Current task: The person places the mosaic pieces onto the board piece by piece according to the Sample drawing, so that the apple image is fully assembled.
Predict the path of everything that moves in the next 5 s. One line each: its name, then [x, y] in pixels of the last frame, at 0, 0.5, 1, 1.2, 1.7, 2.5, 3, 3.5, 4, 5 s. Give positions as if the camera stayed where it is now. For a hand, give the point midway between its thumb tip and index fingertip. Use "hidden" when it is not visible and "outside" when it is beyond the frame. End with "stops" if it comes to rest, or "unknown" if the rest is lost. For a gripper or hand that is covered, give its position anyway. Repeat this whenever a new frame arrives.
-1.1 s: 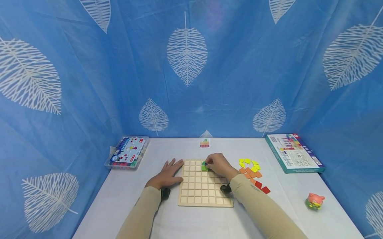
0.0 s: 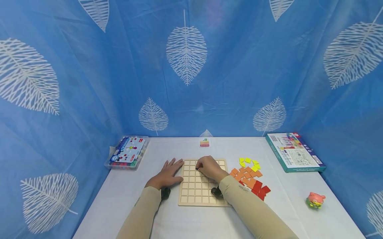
yellow mosaic piece: [242, 164] [242, 164] [242, 164] [242, 164] [242, 164] [242, 164] [242, 164] [241, 163] [240, 163] [204, 171]
right hand: [198, 170] [199, 170] [200, 169] [200, 169] [202, 169] [234, 156] [244, 166] [242, 165] [240, 166] [206, 170]

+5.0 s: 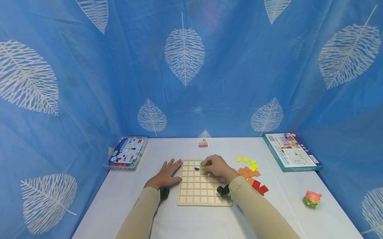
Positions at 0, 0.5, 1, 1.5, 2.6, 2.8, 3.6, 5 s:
yellow mosaic piece: [203, 171] [188, 174] [185, 173] stops
right hand: [204, 170] [189, 173] [185, 173] [185, 174] [200, 161] [210, 159] [239, 160] [242, 162]

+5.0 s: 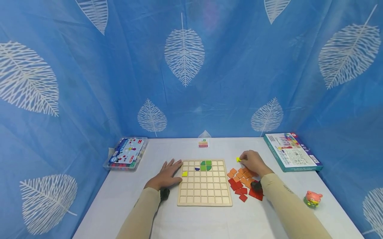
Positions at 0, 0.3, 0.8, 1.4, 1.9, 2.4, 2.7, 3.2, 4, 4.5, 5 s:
yellow mosaic piece: [239, 159] [234, 158] [218, 163] [201, 167] [192, 174] stops
right hand: [242, 162] [236, 161] [220, 164] [204, 170] [194, 176] [192, 176] [192, 176] [195, 174] [236, 161] [244, 161] [239, 161]

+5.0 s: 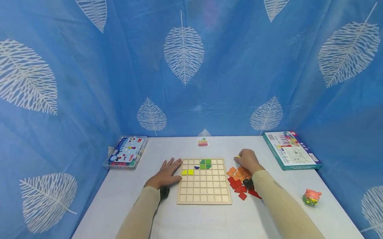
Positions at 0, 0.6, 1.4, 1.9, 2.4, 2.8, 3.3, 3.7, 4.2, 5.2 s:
yellow mosaic piece: [238, 157] [235, 157] [231, 160] [221, 162] [209, 165] [201, 170] [197, 172] stops
right hand: [239, 159] [237, 159] [232, 161] [223, 162] [211, 165] [202, 170] [198, 172] [198, 173] [198, 173] [216, 164]

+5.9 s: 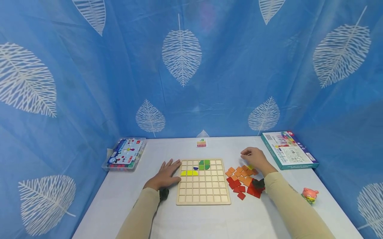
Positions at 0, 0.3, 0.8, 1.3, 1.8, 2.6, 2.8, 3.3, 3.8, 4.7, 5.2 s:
yellow mosaic piece: [253, 164] [253, 164] [253, 164] [252, 164] [252, 163] [250, 160] [246, 158] [231, 162] [216, 167] [202, 172] [201, 173]
right hand: [243, 156] [250, 159] [253, 160] [255, 163] [255, 165] [251, 162] [246, 160] [232, 163] [217, 166] [202, 171] [202, 172]

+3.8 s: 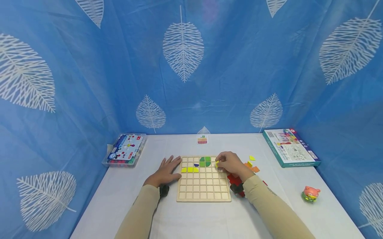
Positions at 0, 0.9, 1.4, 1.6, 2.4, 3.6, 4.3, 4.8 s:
yellow mosaic piece: [217, 165] [203, 169] stops
right hand: [218, 163] [203, 168] [203, 170] [203, 170] [207, 167] [254, 158] [250, 164] [247, 160]

